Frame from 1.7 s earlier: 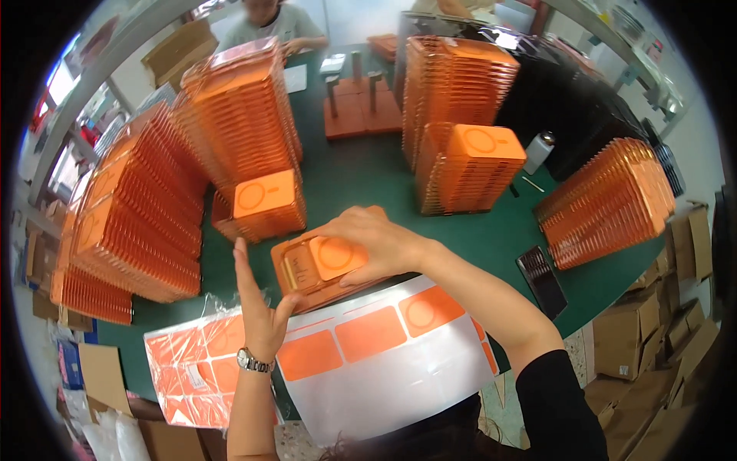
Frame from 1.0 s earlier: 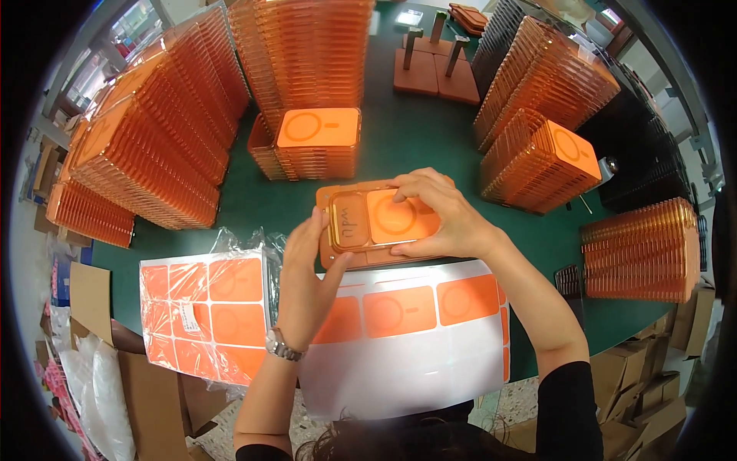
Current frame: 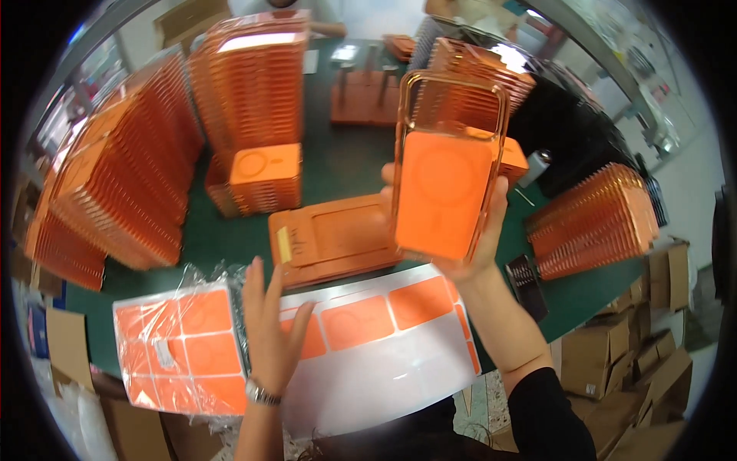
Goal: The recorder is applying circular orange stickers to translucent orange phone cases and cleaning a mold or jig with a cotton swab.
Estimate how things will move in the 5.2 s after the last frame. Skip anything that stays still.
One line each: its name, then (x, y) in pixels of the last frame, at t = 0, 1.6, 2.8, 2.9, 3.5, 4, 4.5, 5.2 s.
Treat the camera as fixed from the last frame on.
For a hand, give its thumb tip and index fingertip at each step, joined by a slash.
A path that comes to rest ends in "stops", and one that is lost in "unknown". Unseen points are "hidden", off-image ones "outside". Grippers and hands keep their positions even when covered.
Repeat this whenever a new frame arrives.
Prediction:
translucent orange phone case: (449, 167) (486, 137) (486, 138) (489, 137) (483, 136) (486, 138) (481, 136) (495, 138)
left hand: (306, 307)/(277, 268) (279, 378)/(277, 367) (286, 383)/(284, 369) (290, 381)/(285, 365) (290, 382)/(286, 364) (289, 381)/(285, 362) (289, 384)/(284, 366) (304, 377)/(301, 368)
right hand: (510, 173)/(410, 146) (499, 165)/(488, 122) (503, 167)/(491, 115) (497, 164)/(489, 107) (490, 162)/(470, 112) (497, 168)/(474, 114) (501, 171)/(478, 118) (314, 371)/(303, 360)

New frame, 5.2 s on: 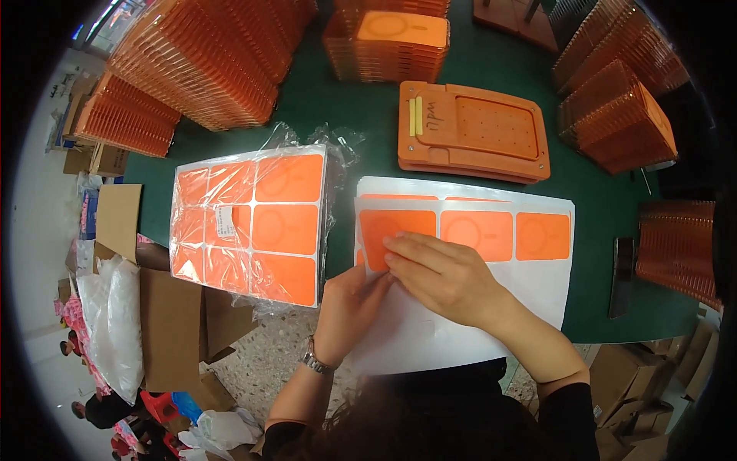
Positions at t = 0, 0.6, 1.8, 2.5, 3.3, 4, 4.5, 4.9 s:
translucent orange phone case: (386, 28) (386, 28) (386, 28) (453, 85) (475, 124) (471, 124) (653, 97) (648, 101)
white sticker backing sheet: (461, 286) (462, 295) (454, 273) (454, 273) (454, 273) (454, 273) (454, 273) (464, 270)
orange sticker: (395, 234) (398, 239) (480, 140) (496, 138) hidden hidden hidden hidden
orange sticker: (477, 235) (481, 244) (453, 236) stops
left hand: (386, 279)/(386, 267) (385, 278)/(376, 280) (325, 52)/(322, 28) (384, 115)/(389, 104) (424, 141)/(394, 88) (424, 151)/(429, 94) (451, 243)/(476, 183) (444, 258)/(461, 215)
right hand: (403, 275)/(396, 259) (393, 268)/(387, 257) (467, 103)/(474, 104) (551, 117)/(543, 108) (526, 115)/(522, 127) (479, 166)/(473, 95) (656, 130)/(657, 81) (650, 139)/(648, 92)

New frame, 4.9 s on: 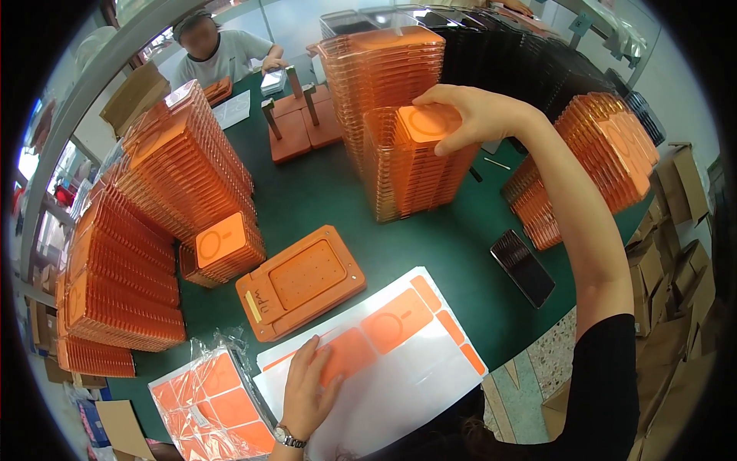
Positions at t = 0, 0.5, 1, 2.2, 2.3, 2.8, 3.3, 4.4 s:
left hand: (341, 379)/(328, 347) (346, 384)/(334, 356) (345, 386)/(331, 356) (331, 141)/(327, 118) (339, 125)/(337, 105) (347, 114)/(345, 112) (329, 134)/(330, 116) (319, 159)/(342, 137)
right hand: (444, 151)/(423, 103) (495, 123)/(453, 135) (494, 130)/(455, 142) (498, 124)/(471, 106) (480, 100)/(443, 88) (457, 102)/(433, 100) (471, 98)/(434, 95) (486, 137)/(438, 121)

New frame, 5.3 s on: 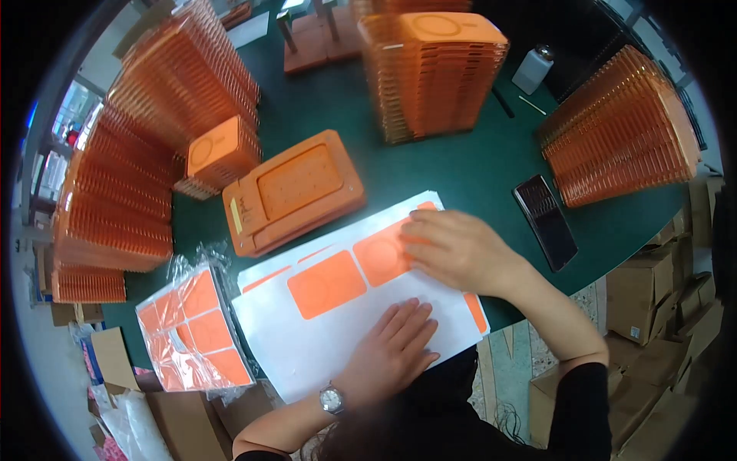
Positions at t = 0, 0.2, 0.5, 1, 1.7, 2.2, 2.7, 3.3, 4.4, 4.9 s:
translucent orange phone case: (206, 151) (206, 151) (206, 151) (206, 151) (206, 151) (209, 145) (214, 153) (291, 179) (289, 189) (376, 22)
orange sticker: (389, 252) (398, 246) (400, 246) (380, 229) (302, 186) (304, 180) (301, 183) hidden hidden hidden
left hand: (433, 356)/(441, 321) (433, 361)/(437, 318) (433, 360)/(438, 320) (435, 359)/(440, 317) (178, 183)/(178, 175) (185, 187)/(184, 178) (187, 208)/(195, 199) (259, 226)/(255, 208) (273, 231)/(246, 176) (299, 299)/(275, 242)
right hand: (425, 260)/(412, 246) (438, 270)/(427, 254) (428, 279)/(420, 262) (406, 224)/(410, 219) (297, 160)/(301, 154) (332, 128)/(321, 127) (321, 150)/(309, 145) (356, 131)/(353, 130) (321, 212)/(298, 145) (409, 69)/outside

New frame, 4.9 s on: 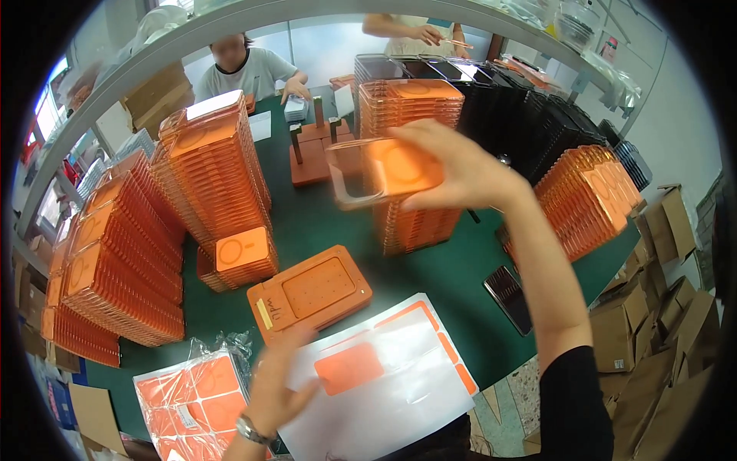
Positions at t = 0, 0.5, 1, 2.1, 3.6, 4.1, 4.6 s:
translucent orange phone case: (387, 169) (422, 162) (431, 164) (436, 160) stops
translucent orange phone case: (233, 252) (233, 252) (233, 252) (233, 252) (233, 252) (245, 254) (308, 289)
orange sticker: (349, 368) (349, 368) (349, 368) (354, 362) (316, 294) (323, 286) hidden
left hand: (326, 382)/(308, 338) (371, 417)/(373, 400) (375, 423)/(376, 409) (395, 428)/(394, 413) (204, 277)/(200, 269) (220, 297)/(219, 296) (286, 327)/(258, 286)
right hand: (410, 210)/(395, 133) (446, 192)/(428, 145) (449, 188)/(434, 136) (361, 389)/(355, 379) (293, 275)/(288, 267) (358, 246)/(359, 241) (341, 247)/(348, 263)

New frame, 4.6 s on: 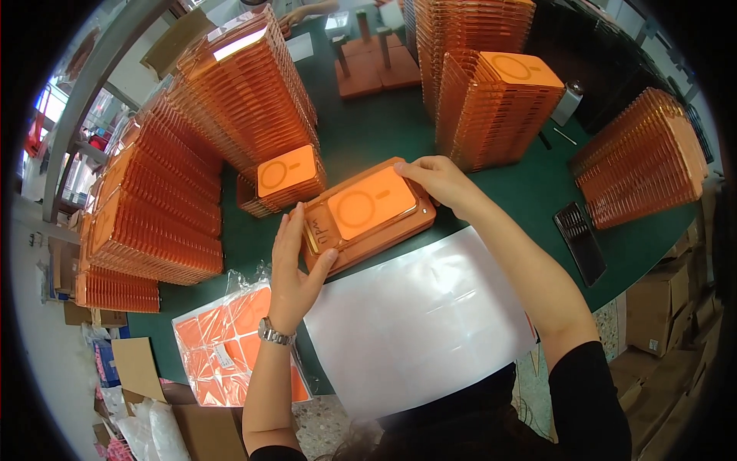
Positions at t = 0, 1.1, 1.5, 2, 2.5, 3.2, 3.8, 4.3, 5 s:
translucent orange phone case: (359, 209) (340, 200) (572, 135) (653, 195) (508, 53) (503, 56) (503, 54) (517, 63) (517, 63)
white sticker backing sheet: (417, 323) (417, 323) (418, 322) (420, 337) (150, 416) (308, 421) (316, 416) (317, 382) hidden
left hand: (332, 253)/(300, 207) (330, 243)/(292, 187) (432, 379)/(430, 329) (419, 366)/(423, 343) (231, 376)/(238, 359) (291, 423)/(296, 410) (305, 421)/(309, 407) (311, 400)/(312, 388) (355, 388)/(359, 379)
right hand: (398, 161)/(405, 179) (367, 230)/(338, 168) (630, 179)/(490, 102) (689, 242)/(575, 140) (537, 92)/(508, 27) (538, 91)/(498, 45) (544, 88)/(496, 39) (600, 67)/(562, 52) (456, 362)/(447, 346)

